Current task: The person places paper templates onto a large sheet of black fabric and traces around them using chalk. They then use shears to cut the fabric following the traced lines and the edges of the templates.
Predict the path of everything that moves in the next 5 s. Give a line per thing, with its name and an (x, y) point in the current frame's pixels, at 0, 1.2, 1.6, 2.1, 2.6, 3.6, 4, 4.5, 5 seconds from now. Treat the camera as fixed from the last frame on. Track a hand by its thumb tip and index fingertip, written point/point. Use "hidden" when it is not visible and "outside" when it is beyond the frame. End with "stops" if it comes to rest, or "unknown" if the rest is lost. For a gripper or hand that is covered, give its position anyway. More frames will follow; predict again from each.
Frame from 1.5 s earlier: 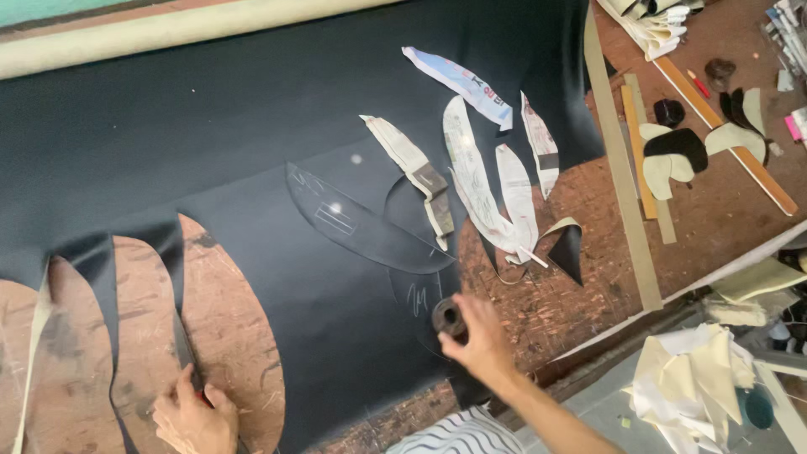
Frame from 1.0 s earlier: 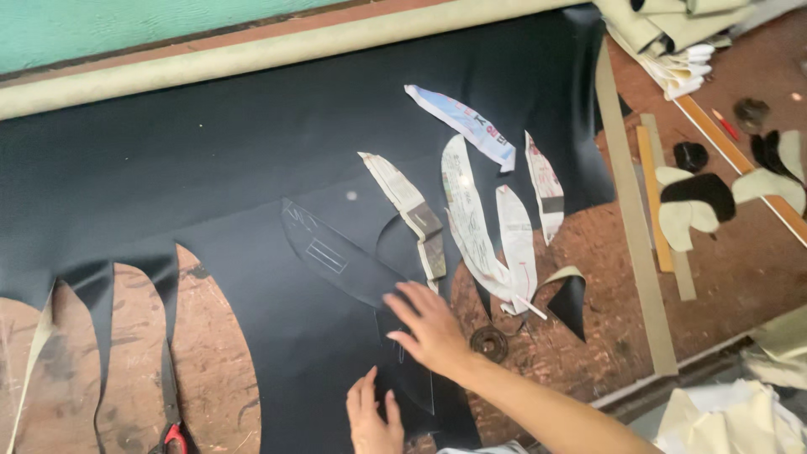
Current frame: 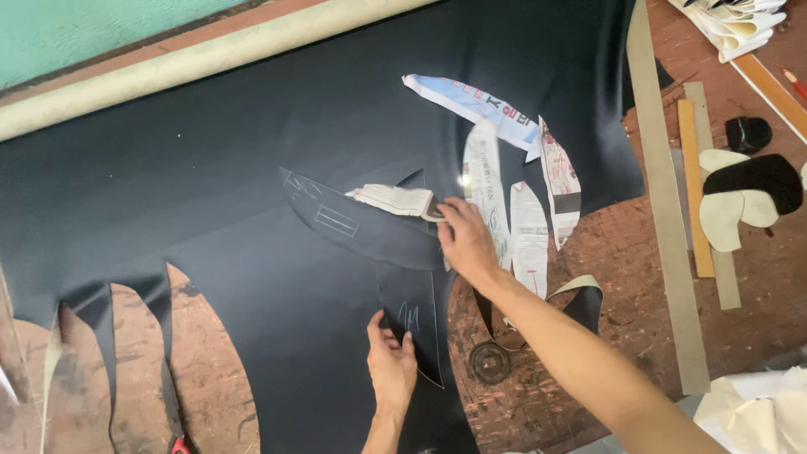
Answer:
round metal bearing weight: (489, 362) (489, 362) (489, 362) (489, 362) (489, 362) (489, 362) (489, 362) (467, 322) (319, 348)
newspaper template with dark patch: (401, 202) (270, 378) (275, 334) (269, 340) (248, 345) (230, 328) (225, 339) stops
left hand: (407, 337)/(379, 314) (211, 336)/(233, 334) (225, 275)/(227, 279) (224, 263)/(217, 260) (197, 316)/(181, 300) outside/(234, 371) outside/(233, 373) (248, 452)/(230, 363) (251, 451)/(229, 359)
right hand: (437, 223)/(440, 202) outside/(266, 450) (273, 438)/(276, 437) (260, 442)/outside (248, 451)/outside outside (266, 425)/(282, 413) (435, 333)/(453, 308) (290, 377)/(298, 338)

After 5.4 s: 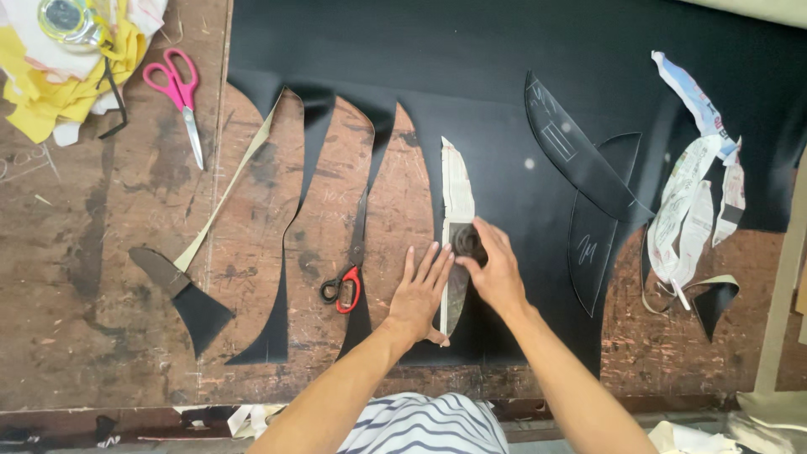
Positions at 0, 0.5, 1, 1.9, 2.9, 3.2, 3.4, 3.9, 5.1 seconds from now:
flat brown metal blade: (160, 270) (160, 270) (151, 265) hidden (473, 310) (467, 318) (467, 317) (461, 314) (441, 323)
left hand: (440, 348)/(446, 254) (442, 342)/(448, 294) (448, 356)/(449, 332) (448, 366)/(452, 338) (453, 365)/(446, 331) (451, 368)/(451, 327) (450, 367)/(446, 322) (448, 364)/(444, 319) (461, 247)/(465, 227)
right hand: (460, 261)/(476, 220) (356, 260)/(357, 232) (158, 288)/(155, 260) (196, 300)/(194, 272) (467, 354)/(473, 331) (465, 348)/(488, 294) (468, 349)/(479, 291) (464, 350)/(468, 290) (451, 350)/(462, 288)

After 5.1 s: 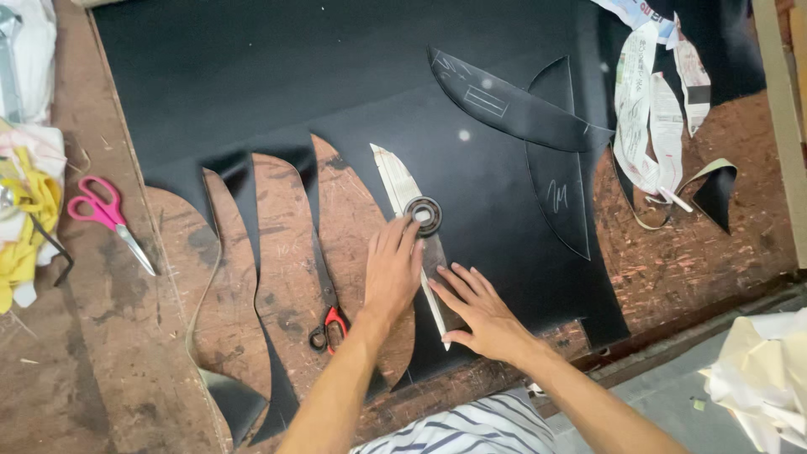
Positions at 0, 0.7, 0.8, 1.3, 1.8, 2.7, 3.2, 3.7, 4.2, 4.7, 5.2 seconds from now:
round metal bearing weight: (422, 216) (422, 216) (422, 216) (422, 216) (422, 216) (422, 216) (422, 216) (422, 216) (397, 220) (446, 243) (446, 243)
silver rectangular metal plate: hidden hidden hidden outside (792, 123) (604, 118) (363, 135) (454, 177) (453, 172) (441, 155) (442, 173)
short orange ruler: outside outside outside outside (804, 75) hidden hidden hidden (696, 4) stops
left hand: (415, 243)/(412, 222) (406, 179)/(394, 151) (408, 179)/(396, 151) (382, 201)/(367, 178) (396, 208)/(387, 184) (358, 171)/(359, 148) (347, 175)/(345, 148) (357, 173)/(341, 142) (363, 181)/(339, 140) stops
right hand: (443, 341)/(431, 280) (534, 288)/(544, 251) (595, 265)/(609, 237) outside (787, 146)/outside (617, 127)/(620, 109) (372, 137)/(372, 128) (467, 173)/(461, 164) (382, 236)/(385, 195) (444, 189)/(463, 163) (460, 180)/(457, 172)

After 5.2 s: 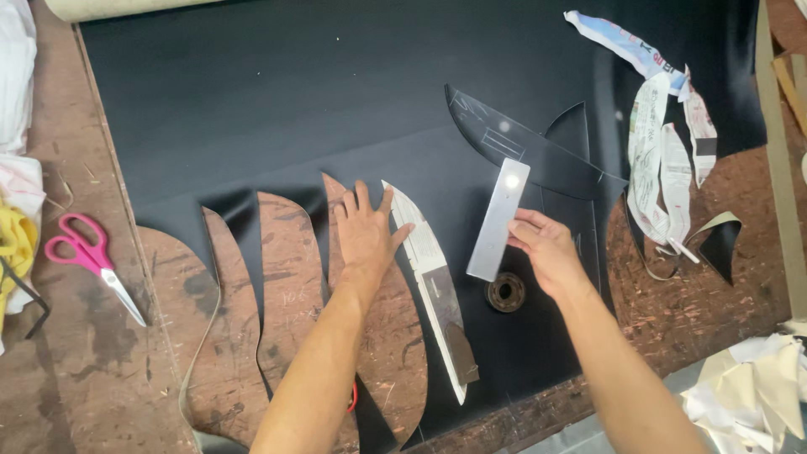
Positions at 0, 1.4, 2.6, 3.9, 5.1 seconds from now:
silver rectangular metal plate: (498, 219) (424, 238) (422, 248) stops
long tan straightedge strip: (782, 170) (782, 170) (782, 170) (742, 170) (549, 267)
left hand: (412, 228)/(388, 187) (401, 218)/(389, 186) (394, 217)/(390, 181) (457, 413)/(446, 375) (379, 336)/(369, 310)
right hand: (513, 225)/(508, 215) (439, 253)/(441, 230) (487, 282)/(506, 246) (725, 251)/(752, 257) outside

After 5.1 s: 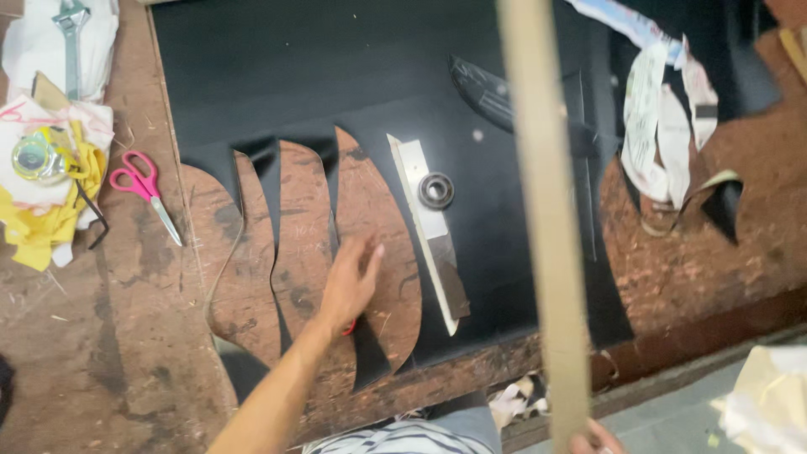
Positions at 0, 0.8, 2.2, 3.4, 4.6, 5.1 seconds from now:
long tan straightedge strip: (550, 214) (402, 244) (404, 248) (392, 230) (383, 183) (374, 192)
white chalk pencil: hidden (472, 410) (475, 411) (539, 377) (440, 344) (389, 170)
left hand: (379, 251)/(373, 233) (391, 228)/(384, 173) (388, 229)/(371, 166) (386, 229)/(370, 165) (387, 240)/(366, 164) (381, 242)/(367, 166)
right hand: (578, 437)/(578, 415) (454, 408)/(453, 405) (453, 400)/(451, 395) (534, 403)/(551, 375) (423, 388)/(442, 350) (395, 198)/(399, 181)

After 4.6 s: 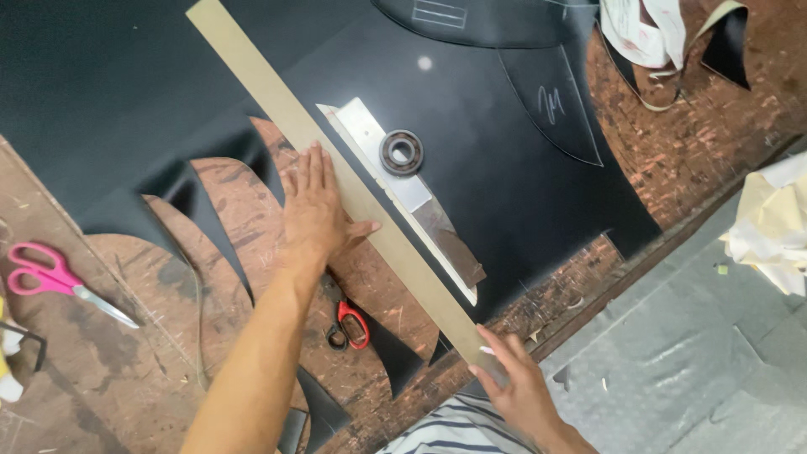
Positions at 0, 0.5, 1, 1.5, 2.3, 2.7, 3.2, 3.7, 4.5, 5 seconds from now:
long tan straightedge strip: (357, 202) (365, 213) (359, 206) (376, 235) (376, 237) (381, 230) (370, 229) (367, 229) (363, 221) (364, 219)
white chalk pencil: (488, 351) (364, 170) (298, 106) (503, 366) (426, 265) (513, 358) (511, 360) (508, 353) stops
left hand: (379, 230)/(321, 151) (373, 233)/(322, 152) (369, 237)/(328, 165) (377, 241)/(331, 165) (430, 298)/(385, 237) (423, 277)/(384, 219) (408, 277)/(360, 212) (408, 275)/(364, 210) (405, 273)/(359, 198) (401, 269)/(357, 198)
right hand: (474, 371)/(481, 326) (372, 185)/(368, 162) (309, 112)/(306, 107) (513, 380)/(497, 354) (441, 283)/(430, 261) (531, 379)/(518, 354) (531, 390)/(520, 371) (524, 382)/(513, 361) (520, 387)/(508, 362) (514, 384)/(506, 362)

